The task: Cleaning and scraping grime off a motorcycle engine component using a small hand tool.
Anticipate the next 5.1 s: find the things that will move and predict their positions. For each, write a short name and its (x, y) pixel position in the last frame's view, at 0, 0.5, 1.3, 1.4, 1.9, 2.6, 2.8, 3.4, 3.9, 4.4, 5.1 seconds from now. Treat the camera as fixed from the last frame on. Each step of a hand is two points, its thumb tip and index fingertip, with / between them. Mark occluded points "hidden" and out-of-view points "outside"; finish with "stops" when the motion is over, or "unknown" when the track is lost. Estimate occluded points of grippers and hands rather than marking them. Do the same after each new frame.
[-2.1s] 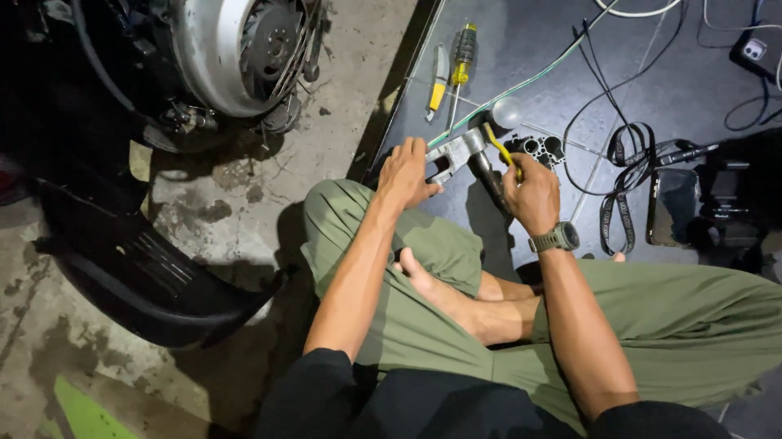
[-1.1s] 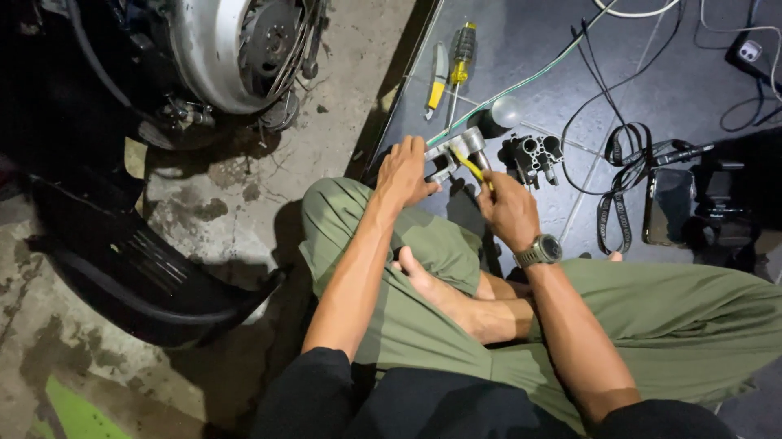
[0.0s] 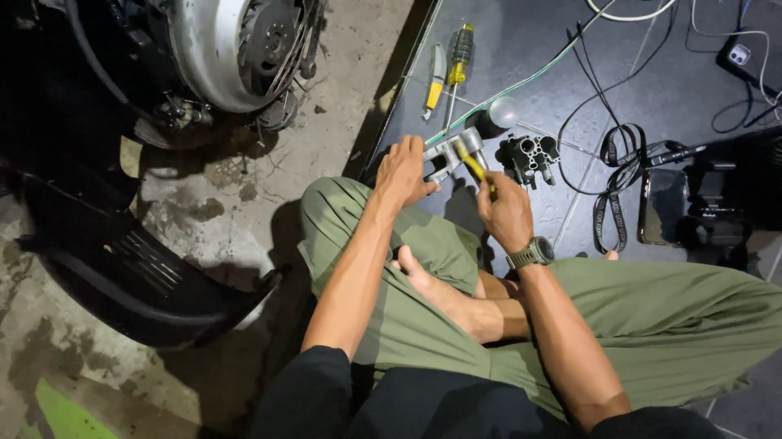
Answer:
small yellow-handled wire brush: (472, 163) (468, 170) (471, 179) (481, 172) (473, 172) (468, 167) (464, 185) (472, 182) stops
right hand: (485, 184)/(482, 178) (480, 190)/(478, 182) (481, 199)/(480, 190) (492, 192)/(490, 185) (478, 192)/(479, 184) (472, 194)/(476, 185) (468, 211)/(474, 202) (482, 205)/(483, 195) stops

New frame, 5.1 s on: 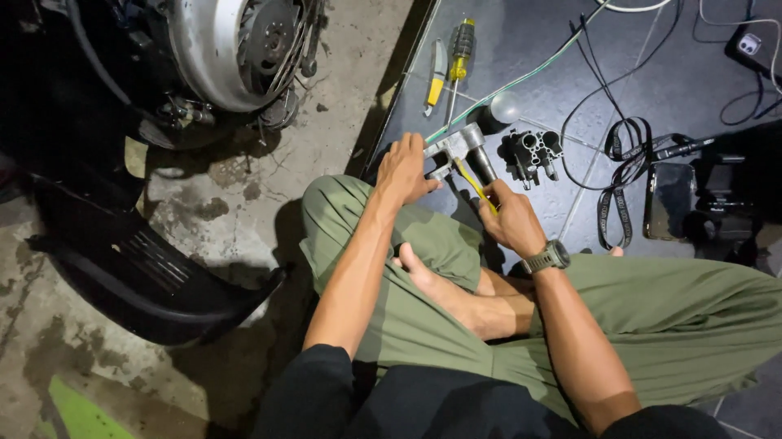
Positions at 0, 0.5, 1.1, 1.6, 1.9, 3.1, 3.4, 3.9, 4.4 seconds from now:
small yellow-handled wire brush: (473, 184) (471, 184) (473, 178) (464, 184) (466, 182) (473, 174) (489, 157) (482, 164) (480, 163)
right hand: (484, 205)/(485, 195) (478, 209)/(481, 197) (476, 203)/(482, 191) (468, 209)/(473, 201) (472, 204)/(477, 197) (477, 198)/(482, 190) (496, 177)/(496, 169) (487, 183)/(488, 165) (489, 189)/(488, 178)

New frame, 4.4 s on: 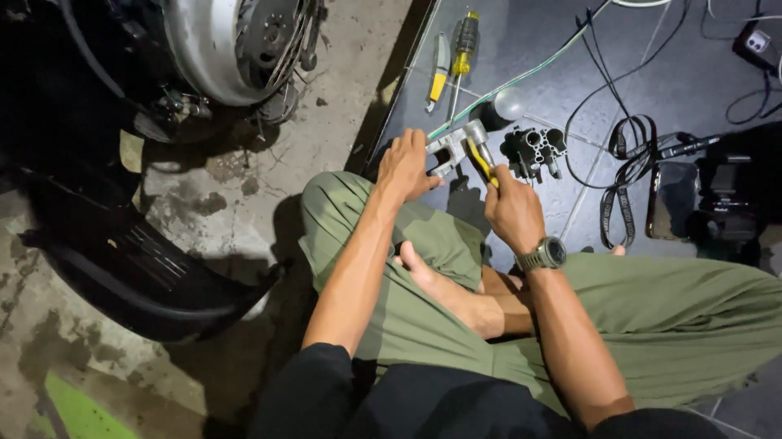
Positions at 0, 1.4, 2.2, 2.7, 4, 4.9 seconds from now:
right hand: (490, 188)/(489, 177) (484, 178)/(477, 164) (485, 175)/(480, 163) (482, 177)/(480, 164) (486, 185)/(484, 173) (491, 181)/(487, 170)

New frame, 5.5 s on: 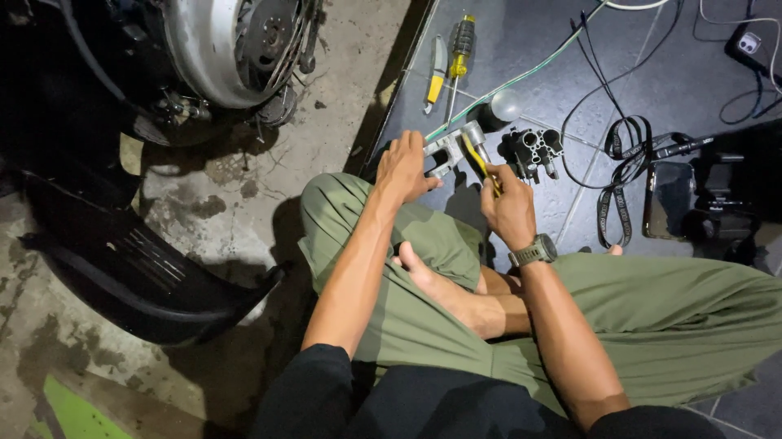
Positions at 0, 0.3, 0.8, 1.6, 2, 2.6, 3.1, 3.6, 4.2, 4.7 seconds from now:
small yellow-handled wire brush: (478, 160) (470, 167) (478, 158) (477, 159) (479, 159) (488, 157) (491, 150) (493, 152) (500, 149) (487, 160)
right hand: (488, 183)/(485, 171) (482, 188)/(478, 175) (487, 181)/(485, 168) (488, 183)/(485, 171) (489, 182)/(486, 169) (496, 178)/(493, 168) (502, 174)/(499, 163) (504, 175)/(499, 165) (510, 172)/(505, 162) (499, 185)/(495, 175)

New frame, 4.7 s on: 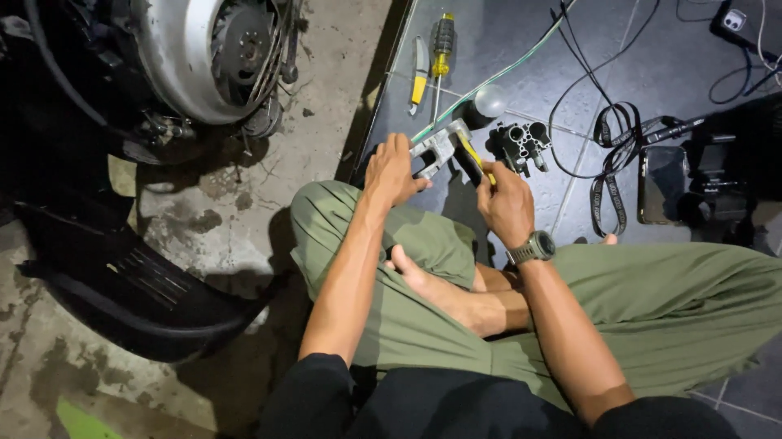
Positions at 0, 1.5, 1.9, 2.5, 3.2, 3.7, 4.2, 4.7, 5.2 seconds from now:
small yellow-handled wire brush: (473, 155) (476, 154) (476, 148) (465, 140) (483, 139) (491, 146) (485, 137) (487, 140) (487, 144)
right hand: (486, 180)/(482, 170) (491, 183)/(488, 173) (490, 176)/(487, 168) (479, 166)/(476, 158) (495, 161)/(490, 150) (504, 165)/(499, 156) (497, 154)/(491, 144) (499, 158)/(495, 148) (501, 164)/(496, 153)

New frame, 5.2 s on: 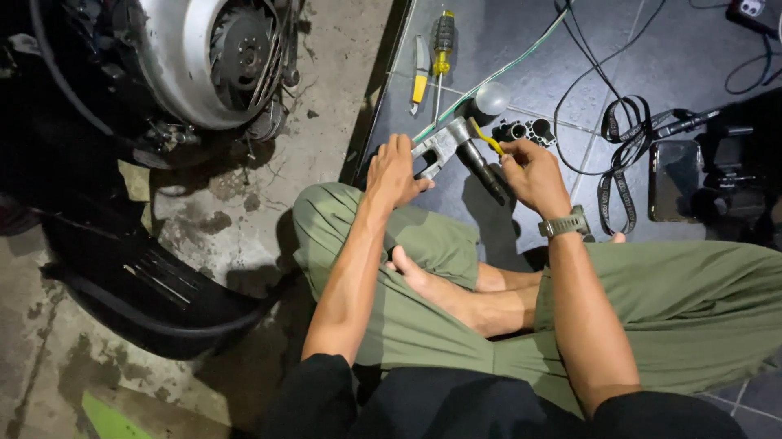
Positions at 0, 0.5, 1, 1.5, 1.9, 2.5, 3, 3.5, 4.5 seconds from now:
small yellow-handled wire brush: (491, 141) (487, 130) (493, 141) (487, 137) (488, 136) (491, 139) (484, 132) (483, 140) (471, 150)
right hand: (506, 161)/(501, 150) (501, 149)/(495, 139) (508, 160)/(503, 151) (502, 156)/(498, 148) (501, 155)/(496, 145) (506, 155)/(501, 147) (497, 153)/(491, 143) (496, 164)/(491, 151) (487, 170)/(482, 159)

